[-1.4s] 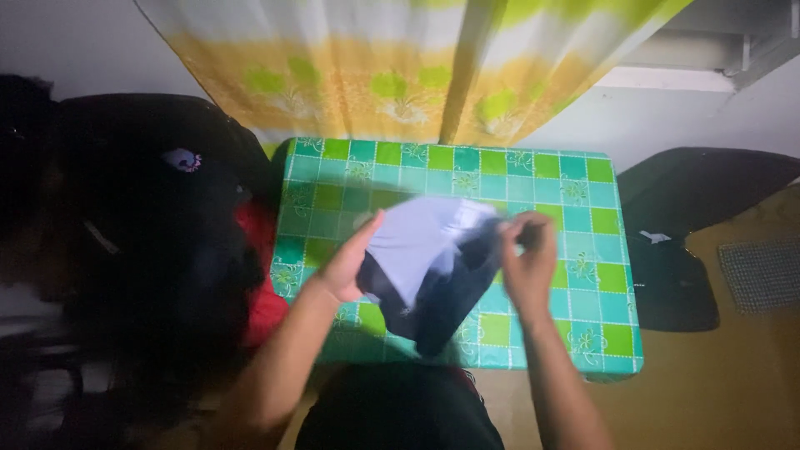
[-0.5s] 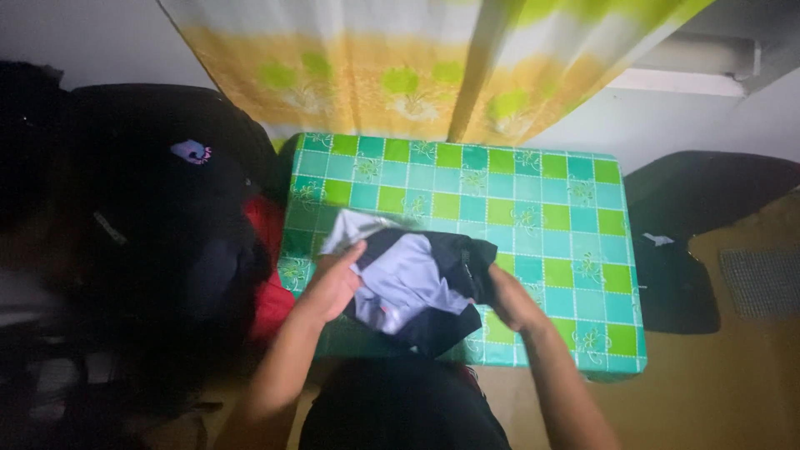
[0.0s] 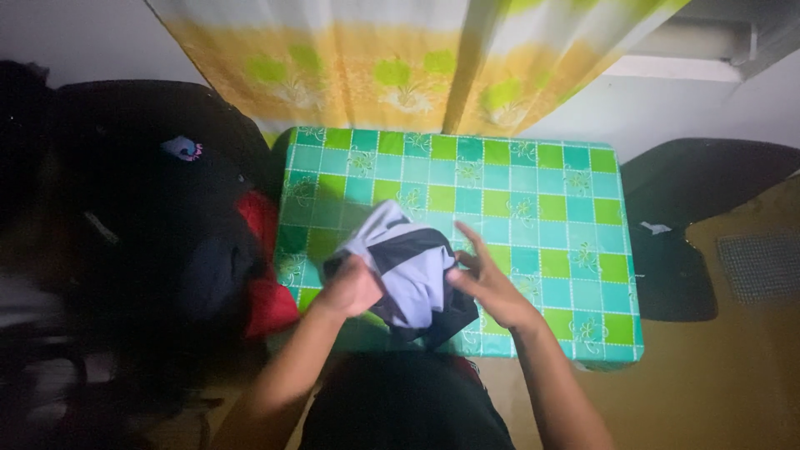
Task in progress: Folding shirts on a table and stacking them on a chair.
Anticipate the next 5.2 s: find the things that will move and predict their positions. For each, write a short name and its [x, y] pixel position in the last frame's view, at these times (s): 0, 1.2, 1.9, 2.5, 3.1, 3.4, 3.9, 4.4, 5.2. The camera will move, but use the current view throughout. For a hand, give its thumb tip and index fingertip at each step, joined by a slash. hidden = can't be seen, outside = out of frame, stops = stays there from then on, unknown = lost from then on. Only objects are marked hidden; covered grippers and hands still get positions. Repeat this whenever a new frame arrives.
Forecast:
grey, black and blue shirt: [410, 273] [393, 287] [362, 256] [439, 266] [452, 289] [437, 284] [411, 295] [406, 291] [485, 300]
left hand: [360, 261]/[394, 225] [360, 252]/[391, 252] [282, 248]/[304, 230] [450, 295]/[456, 252] [375, 263]/[363, 264] [324, 260]/[327, 271] [330, 335]/[335, 312] [327, 296]/[321, 286] [410, 324]/[407, 299]
right hand: [463, 256]/[454, 234] [468, 221]/[470, 221] [424, 265]/[413, 252] [598, 330]/[590, 334] [477, 270]/[476, 265] [524, 249]/[518, 242] [539, 321]/[544, 313] [494, 325]/[497, 305] [644, 324]/[636, 322]

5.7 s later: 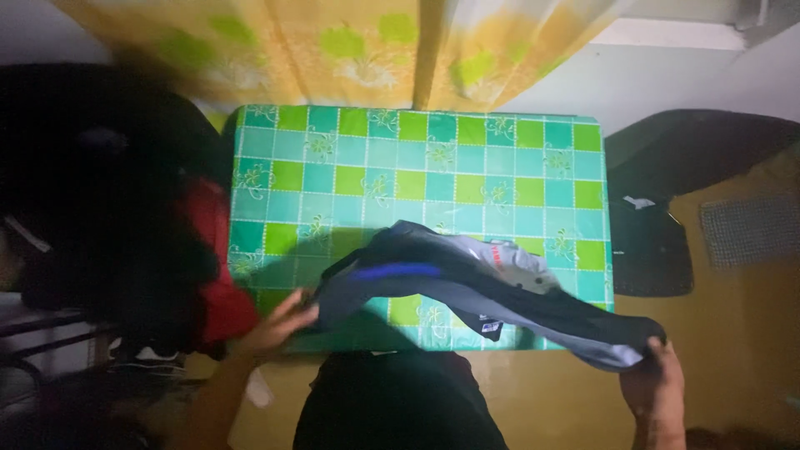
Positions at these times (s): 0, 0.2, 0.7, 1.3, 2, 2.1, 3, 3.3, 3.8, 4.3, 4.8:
grey, black and blue shirt: [456, 283] [442, 308] [405, 235] [402, 217] [405, 222] [406, 223] [399, 199] [400, 201] [410, 213] [418, 241] [418, 246]
left hand: [306, 319]/[312, 303] [250, 356]/[258, 351] [225, 150]/[212, 133] [286, 290]/[267, 282] [264, 305]/[246, 290] [264, 313]/[251, 300] [234, 233]/[233, 232] [272, 253]/[250, 249] [259, 281]/[255, 282] [279, 275]/[262, 264] [276, 253]/[268, 251]
right hand: [649, 341]/[635, 326] [653, 361]/[648, 341] [619, 113]/[626, 96] [530, 308]/[548, 312] [568, 323]/[567, 323] [559, 331]/[557, 327] [594, 217]/[579, 213] [533, 258]/[543, 249] [565, 273]/[559, 281] [561, 297]/[575, 291] [537, 258]/[555, 243]

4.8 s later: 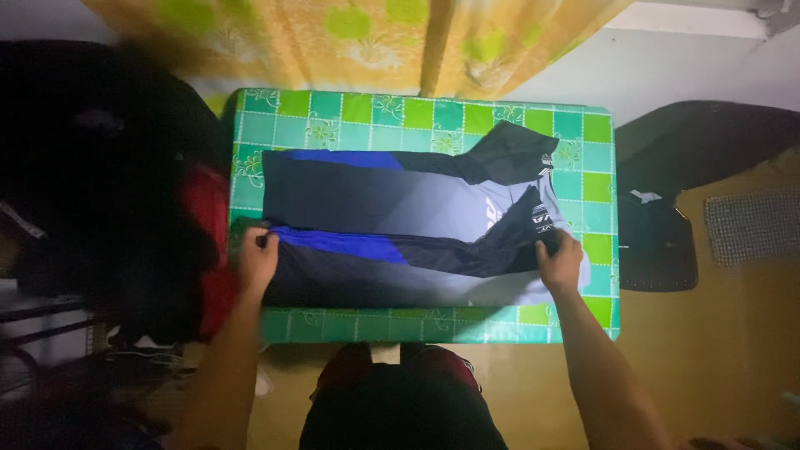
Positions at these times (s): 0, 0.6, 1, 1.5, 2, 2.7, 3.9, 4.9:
grey, black and blue shirt: [419, 231] [414, 232] [419, 234] [411, 224] [417, 226] [415, 243] [400, 241] [415, 246]
left hand: [274, 234]/[267, 232] [256, 253]/[251, 250] [253, 265]/[247, 262] [266, 265]/[253, 252] [263, 285]/[257, 284] [255, 305]/[244, 298] [494, 224]/[487, 211] [474, 325]/[483, 311]
right hand: [539, 245]/[558, 231] [562, 237]/[558, 230] [584, 281]/[576, 274] [573, 247]/[578, 244] [567, 286]/[573, 289] [565, 308]/[572, 306] [527, 207]/[534, 200] [536, 328]/[540, 301]

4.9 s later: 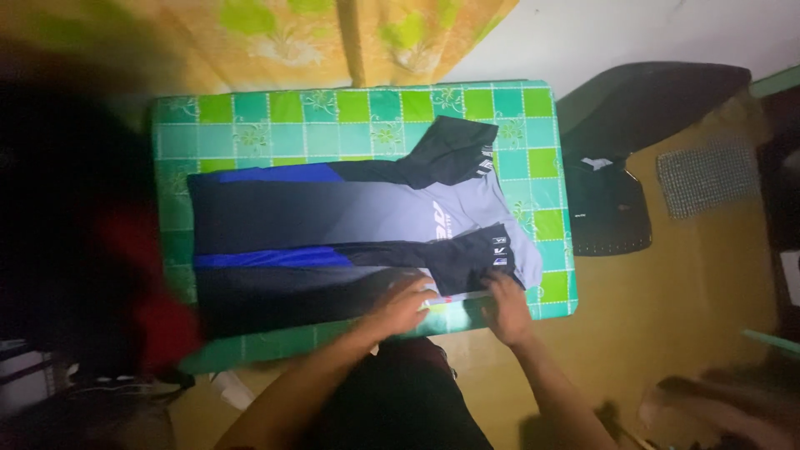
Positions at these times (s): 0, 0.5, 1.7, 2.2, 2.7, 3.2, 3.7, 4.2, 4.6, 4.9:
grey, black and blue shirt: [360, 240] [357, 235] [347, 232] [350, 239] [359, 254] [371, 263] [359, 256] [367, 261] stops
left hand: [425, 313]/[433, 297] [276, 311]/[233, 281] [209, 180]/[191, 159] [192, 188]/[185, 179] [182, 273]/[187, 265] [224, 263]/[213, 250] [193, 234]/[188, 238] [205, 236]/[195, 225] [209, 235]/[194, 222] [207, 243]/[190, 219]
right hand: [487, 308]/[487, 281] [479, 302]/[484, 275] [485, 159]/[495, 149] [488, 111]/[490, 110] [547, 210]/[539, 217] [507, 271]/[515, 260] [527, 269]/[527, 270] [515, 301]/[515, 301] stops

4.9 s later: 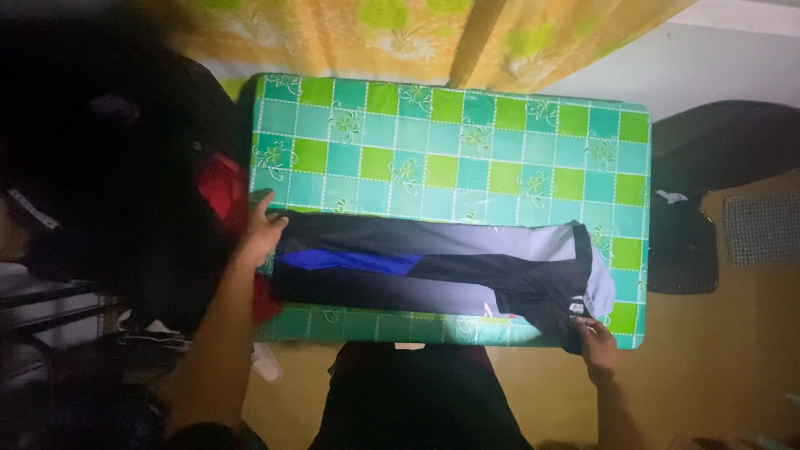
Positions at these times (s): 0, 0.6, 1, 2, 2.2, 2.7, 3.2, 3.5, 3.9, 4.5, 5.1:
grey, black and blue shirt: [438, 266] [442, 267] [443, 269] [446, 265] [445, 264] [433, 259] [440, 258] [446, 256] [446, 256] [446, 254] [441, 245]
left hand: [288, 219]/[273, 193] [294, 246]/[280, 227] [291, 255]/[279, 234] [302, 208]/[289, 213] [294, 202]/[288, 209] [281, 200]/[276, 203] [452, 279]/[454, 264] [460, 288]/[466, 275] [521, 316]/[530, 304] [516, 289]/[519, 268] [506, 266]/[506, 245]
right hand: [579, 321]/[576, 320] [582, 330]/[582, 321] [584, 331]/[583, 320] [567, 302]/[587, 292] [521, 265]/[538, 243] [533, 284]/[553, 262] [556, 334]/[564, 332] [573, 323]/[572, 325] [568, 321]/[575, 306] [582, 282]/[565, 279] [577, 263]/[581, 262]

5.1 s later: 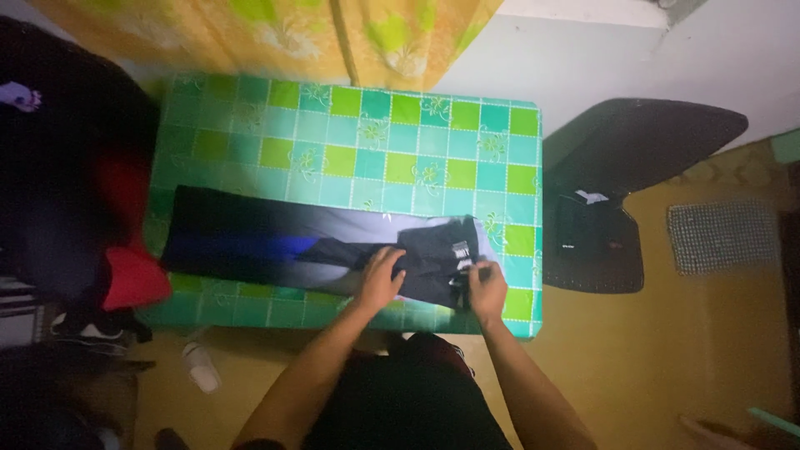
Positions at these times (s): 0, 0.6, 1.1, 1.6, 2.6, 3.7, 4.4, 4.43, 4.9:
grey, black and blue shirt: [335, 250] [340, 257] [350, 259] [329, 259] [373, 275] [391, 267] [423, 274] [425, 276] [431, 266]
left hand: [403, 271]/[400, 249] [350, 270]/[338, 241] [209, 212]/[197, 198] [197, 209]/[192, 202] [364, 250]/[363, 234] [306, 222]/[302, 215] [410, 226]/[412, 213] [422, 228]/[424, 216] [420, 250]/[408, 231]
right hand: [473, 266]/[479, 266] [433, 275]/[450, 243] [293, 313]/[294, 291] [180, 285]/[175, 260] [359, 316]/[372, 307] [279, 299]/[279, 281] [385, 305]/[400, 295] [398, 307]/[409, 299] [486, 325]/[503, 311]

